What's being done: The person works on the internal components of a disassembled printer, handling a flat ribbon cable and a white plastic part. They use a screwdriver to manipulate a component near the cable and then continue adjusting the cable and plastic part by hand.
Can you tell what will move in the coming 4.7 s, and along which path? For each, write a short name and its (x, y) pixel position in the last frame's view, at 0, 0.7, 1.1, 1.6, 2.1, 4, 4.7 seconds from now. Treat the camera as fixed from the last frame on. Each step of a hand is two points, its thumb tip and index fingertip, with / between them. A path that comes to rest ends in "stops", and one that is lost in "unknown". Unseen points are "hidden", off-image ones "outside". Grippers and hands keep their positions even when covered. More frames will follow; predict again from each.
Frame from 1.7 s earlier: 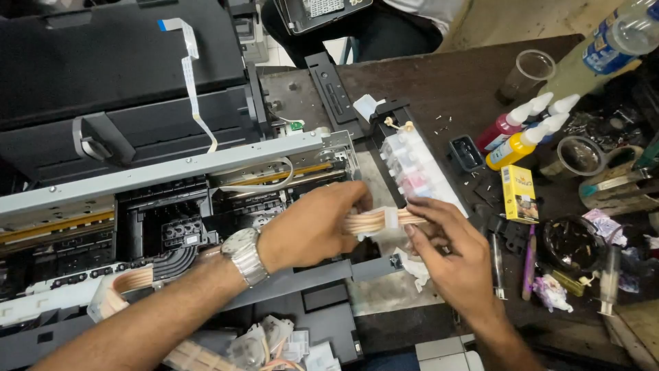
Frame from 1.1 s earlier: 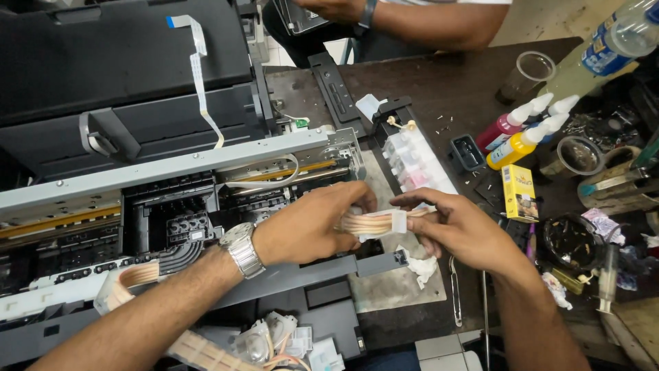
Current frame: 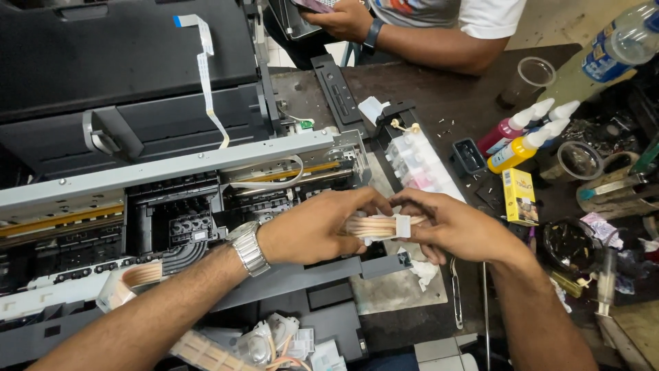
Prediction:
flat peach ribbon of ink tubes: (373, 227) (371, 224) (372, 221) (372, 220) (369, 223) (279, 242) (280, 242)
translucent white tube clip: (403, 226) (386, 222) (392, 220) (392, 220) hidden (328, 230) (328, 230)
left hand: (364, 249)/(387, 212) (369, 244)/(371, 225) (372, 240)/(374, 217) (366, 239)/(371, 213) (368, 244)/(368, 212) unknown
right hand: (403, 234)/(390, 212) (488, 228)/(480, 213) (415, 246)/(412, 212) (410, 229)/(408, 217) (389, 235)/(379, 210) (372, 245)/(359, 214) (373, 245)/(361, 214)

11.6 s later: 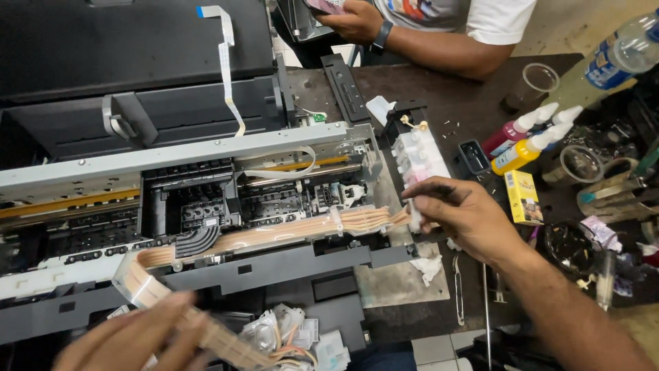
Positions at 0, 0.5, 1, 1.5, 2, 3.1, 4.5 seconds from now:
flat peach ribbon of ink tubes: (304, 229) (370, 219) (372, 225) (370, 224) (370, 224) (375, 213) (380, 207)
small white plastic clip: (415, 216) (386, 217) (382, 221) (381, 220) (381, 221) (396, 211) (410, 216)
right hand: (415, 200)/(408, 193) (380, 206)/(376, 201) (377, 208)/(376, 206) (379, 209)/(378, 205) (381, 220)/(381, 211) (400, 226)/(390, 192) (407, 231)/(412, 194)

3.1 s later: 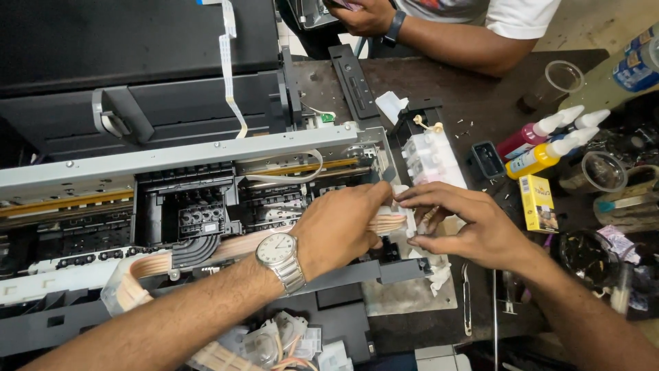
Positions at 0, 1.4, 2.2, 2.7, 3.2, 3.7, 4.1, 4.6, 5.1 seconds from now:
small white plastic clip: (409, 222) (423, 226) (410, 211) hidden hidden hidden hidden (454, 223) (433, 215)
left hand: (375, 245)/(383, 205) (382, 220)/(382, 205) (384, 224)/(386, 200) (384, 224)/(388, 202) (382, 219)/(386, 203) (382, 215)/(386, 205) (383, 222)/(386, 208) (384, 213)/(384, 202) (384, 217)/(387, 204)
right hand: (412, 238)/(403, 202) (418, 242)/(426, 203) (413, 223)/(405, 218) (397, 223)/(403, 232) (394, 213)/(399, 234) (398, 212)/(400, 230) (398, 213)/(396, 230) (452, 234)/(426, 186) (426, 231)/(414, 187)

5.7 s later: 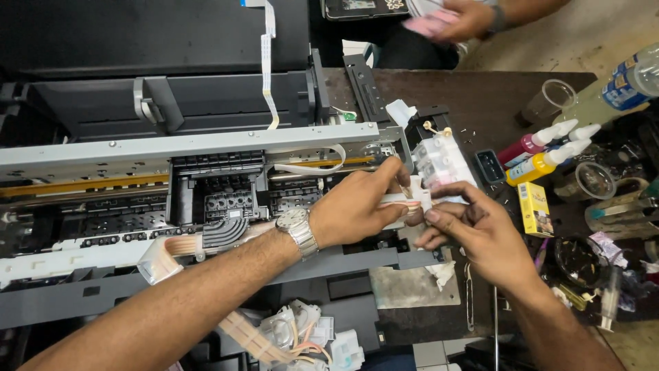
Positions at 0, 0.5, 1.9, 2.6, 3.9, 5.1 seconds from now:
flat peach ribbon of ink tubes: (399, 203) (395, 198) (391, 205) (393, 194) (392, 196) (261, 230)
small white plastic clip: (425, 200) (413, 202) (412, 196) (413, 197) (413, 200) (414, 210)
left hand: (401, 210)/(404, 183) (402, 205)/(405, 184) (392, 184)/(400, 186) (410, 203)/(405, 182) (410, 194)/(405, 185) (404, 227)/(409, 195)
right hand: (430, 214)/(426, 195) (418, 214)/(411, 192) (413, 217)/(418, 181) (420, 217)/(421, 189) (412, 214)/(418, 195) (413, 232)/(413, 202)

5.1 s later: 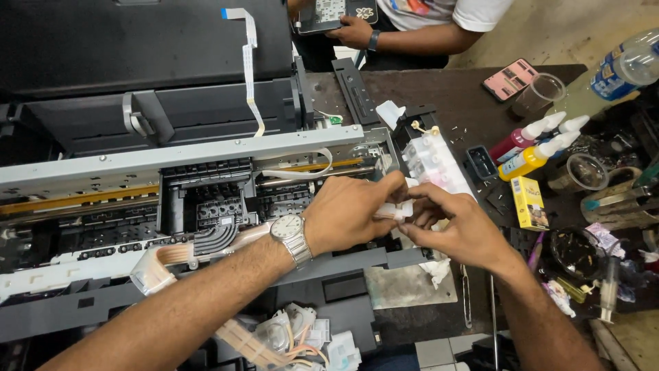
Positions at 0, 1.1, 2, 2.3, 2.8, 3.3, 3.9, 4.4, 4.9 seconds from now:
flat peach ribbon of ink tubes: (252, 236) (378, 204) (423, 210) (417, 202) (415, 199) stops
small white plastic clip: (403, 210) (396, 206) (406, 205) (404, 200) (401, 198) (402, 200) (398, 199) (399, 197) (401, 203)
multi-chamber ink tank unit: (433, 167) (433, 167) (441, 183) (435, 176) (433, 171) (443, 166) (450, 162) stops
left hand: (393, 227)/(396, 196) (396, 222)/(386, 190) (396, 221)/(390, 192) (394, 215)/(388, 188) stops
right hand: (402, 232)/(402, 202) (396, 203)/(398, 210) (429, 240)/(474, 218) (416, 233)/(462, 214) (416, 233)/(459, 218) (441, 225)/(482, 212) (447, 219)/(487, 208) (447, 220)/(482, 207) (447, 221)/(490, 206)

